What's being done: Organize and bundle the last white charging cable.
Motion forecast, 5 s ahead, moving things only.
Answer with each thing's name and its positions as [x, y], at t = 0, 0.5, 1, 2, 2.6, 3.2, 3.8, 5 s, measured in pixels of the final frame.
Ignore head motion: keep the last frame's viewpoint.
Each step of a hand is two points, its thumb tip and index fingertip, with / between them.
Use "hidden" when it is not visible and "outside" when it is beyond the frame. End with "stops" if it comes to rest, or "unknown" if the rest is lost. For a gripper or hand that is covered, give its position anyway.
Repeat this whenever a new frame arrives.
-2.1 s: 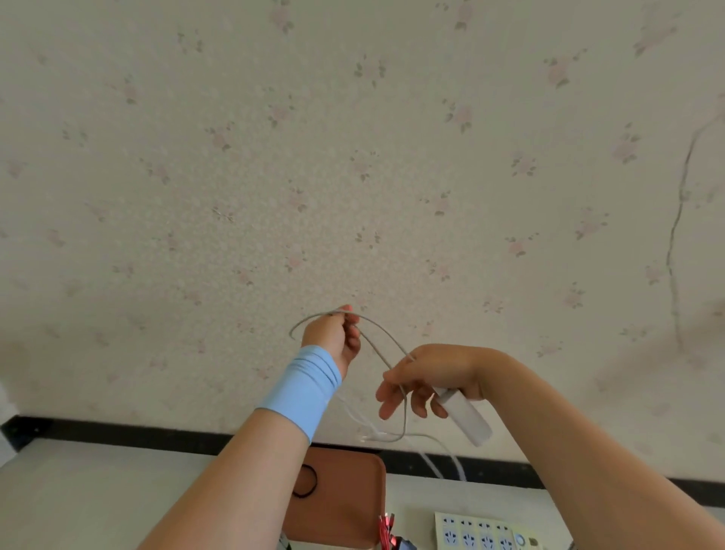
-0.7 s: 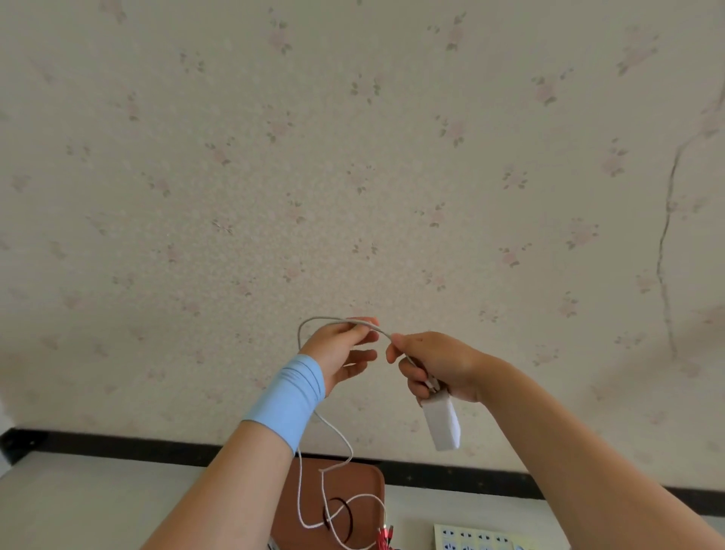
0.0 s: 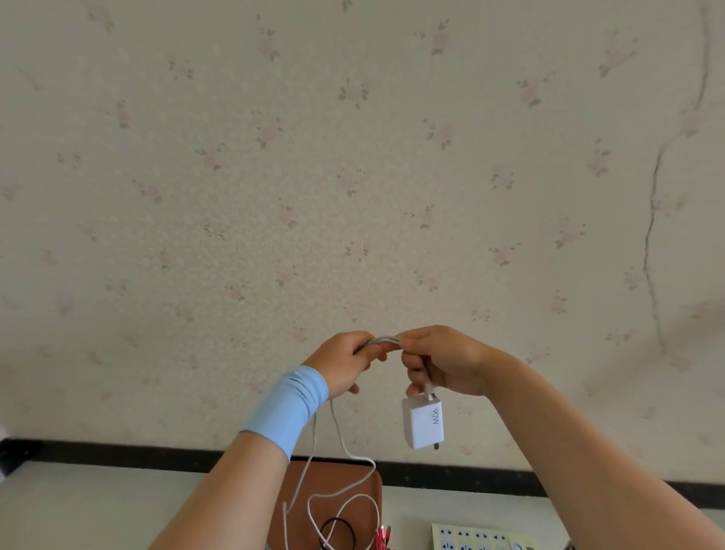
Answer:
white charger with cable: [423, 421] [447, 386] [420, 451] [430, 409] [455, 456] [406, 442] [418, 428] [443, 425]
left hand: [382, 344]/[385, 359] [355, 357]/[348, 379] [312, 296]/[319, 303] [376, 336]/[384, 358] [290, 307]/[302, 320] [346, 336]/[360, 343] [339, 308]/[357, 326] [377, 356]/[378, 378]
right hand: [401, 345]/[380, 357] [435, 315]/[419, 325] [338, 385]/[355, 391] [399, 309]/[387, 330] [376, 424]/[383, 438] [354, 365]/[362, 389] [369, 358]/[377, 380] [382, 357]/[386, 385]

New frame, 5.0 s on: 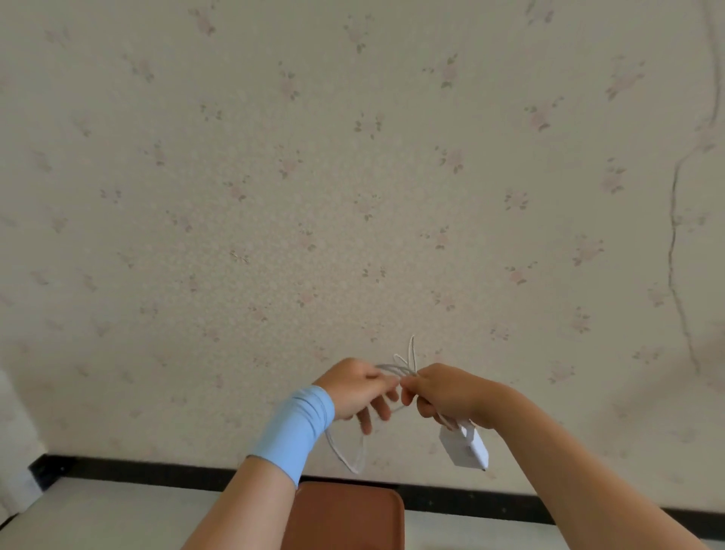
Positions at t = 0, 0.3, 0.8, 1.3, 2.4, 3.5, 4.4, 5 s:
white charger with cable: [463, 447] [468, 477] [460, 437] [476, 442] [439, 481] [458, 472] [436, 465] [479, 455]
left hand: [396, 377]/[397, 399] [403, 397]/[425, 379] [401, 387]/[387, 391] [391, 420]/[382, 428] [355, 311]/[368, 330] [333, 317]/[327, 338] [316, 313]/[324, 327] [400, 406]/[403, 390]
right hand: [401, 377]/[405, 405] [399, 402]/[405, 426] [402, 382]/[405, 403] [418, 360]/[432, 388] [362, 419]/[385, 440] [379, 449]/[390, 446] [388, 403]/[395, 414] [409, 386]/[426, 410]

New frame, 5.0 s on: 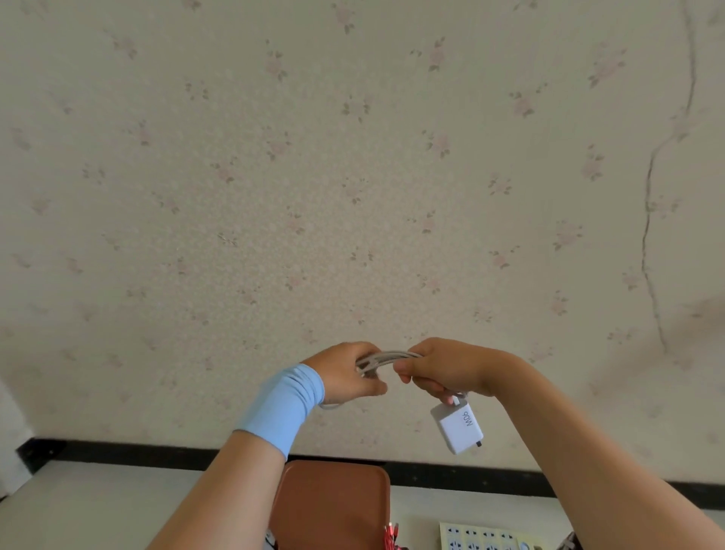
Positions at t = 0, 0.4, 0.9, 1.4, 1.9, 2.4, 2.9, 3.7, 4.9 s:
white charger with cable: [458, 425] [431, 399] [435, 401] [425, 404] [428, 418] [393, 386] [355, 401] [404, 420] [414, 449]
left hand: [384, 382]/[388, 367] [378, 313]/[373, 338] [376, 340]/[369, 352] [386, 321]/[386, 329] [405, 338]/[403, 329] [364, 297]/[368, 292] [381, 319]/[369, 317] [418, 382]/[414, 373] [430, 385]/[431, 391]
right hand: [393, 363]/[409, 384] [391, 325]/[398, 350] [392, 337]/[398, 358] [388, 353]/[395, 358] [389, 365]/[366, 357] [372, 360]/[370, 357] [390, 303]/[380, 317] [373, 322]/[395, 346] [390, 311]/[416, 341]

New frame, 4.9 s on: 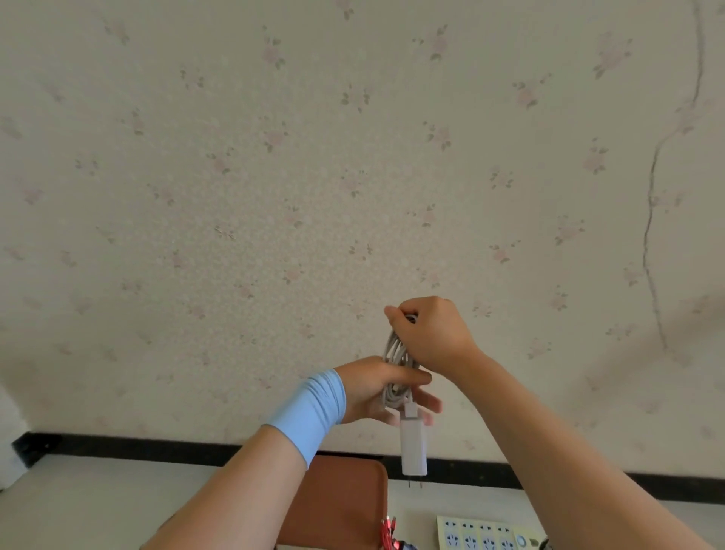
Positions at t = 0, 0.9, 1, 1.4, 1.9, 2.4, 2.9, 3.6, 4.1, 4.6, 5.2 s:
white charger with cable: [413, 445] [327, 489] [325, 512] outside outside [314, 540] [330, 444] [370, 423] [392, 412] [383, 409] [376, 401]
black velcro cable tie: hidden outside outside outside outside [355, 537] [387, 446] [428, 308] [421, 303] [429, 287] [368, 331]
left hand: [430, 381]/[430, 386] [369, 439]/[359, 453] [364, 464]/[355, 475] [342, 517]/[335, 527] [323, 533]/outside [352, 483]/[342, 492] [372, 400]/[378, 398] [407, 370]/[398, 382] [426, 360]/[421, 363] [404, 345]/[404, 349] [388, 346]/[396, 349]
right hand: [389, 306]/[416, 336] [384, 414]/[383, 423] [384, 451]/[383, 461] outside outside [353, 499]/[366, 507] [374, 404]/[378, 407] [407, 303]/[406, 328] [395, 314]/[403, 319] [436, 301]/[411, 300] [374, 327]/[384, 336]

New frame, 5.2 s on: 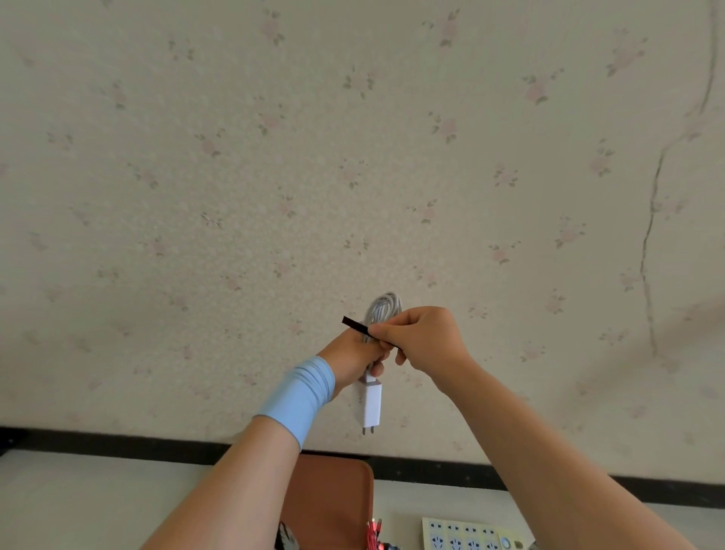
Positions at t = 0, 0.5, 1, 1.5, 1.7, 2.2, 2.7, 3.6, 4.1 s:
white charger with cable: [370, 404] [345, 395] [338, 409] [324, 413] [318, 406] [341, 408] [350, 428] [326, 428] [338, 421]
black velcro cable tie: [365, 330] [357, 322] [371, 343] [373, 361] [373, 361] [381, 353] [379, 368] [356, 369] [372, 358]
left hand: [384, 346]/[393, 349] [350, 311]/[369, 330] [369, 320]/[387, 342] [376, 333]/[381, 358] [379, 333]/[381, 357] [380, 322]/[368, 349] [376, 341]/[378, 365] [347, 343]/[352, 360] [363, 332]/[360, 355]
right hand: [371, 326]/[382, 336] [373, 330]/[376, 339] [386, 349]/[381, 353] [408, 352]/[384, 356] [392, 334]/[380, 350] [392, 333]/[393, 316] [387, 337]/[385, 345] [356, 362]/[362, 373] [364, 387]/[370, 346]

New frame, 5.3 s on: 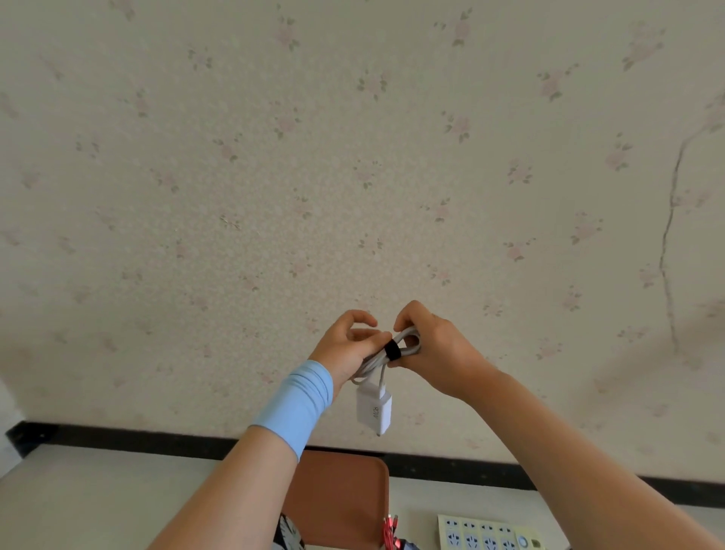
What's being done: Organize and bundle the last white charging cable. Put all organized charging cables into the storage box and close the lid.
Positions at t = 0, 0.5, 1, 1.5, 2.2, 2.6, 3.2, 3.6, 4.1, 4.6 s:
white charger with cable: [375, 408] [381, 421] [378, 382] [382, 394] [372, 420] [367, 491] outside stops
black velcro cable tie: [392, 350] [384, 347] [376, 322] [375, 340] [335, 381] [316, 483] outside outside hidden hidden
red cable with dark charger: [392, 535] [392, 535] [392, 535] [392, 535] [392, 535] [392, 535] [392, 535] [380, 514] outside outside
left hand: [387, 334]/[381, 325] [389, 349]/[394, 360] [377, 320]/[386, 319] [372, 339]/[371, 332] [333, 386]/[324, 360] [316, 483]/[318, 467] outside [325, 531]/[337, 517] [335, 539]/[350, 514] [347, 545]/[348, 513]
right hand: [386, 359]/[400, 333] [387, 368]/[389, 325] [386, 331]/[384, 331] [379, 342]/[372, 338] [364, 427]/[362, 407] [361, 483]/[357, 471] outside [374, 529]/[379, 509] outside/[376, 547] [372, 530]/[367, 508]

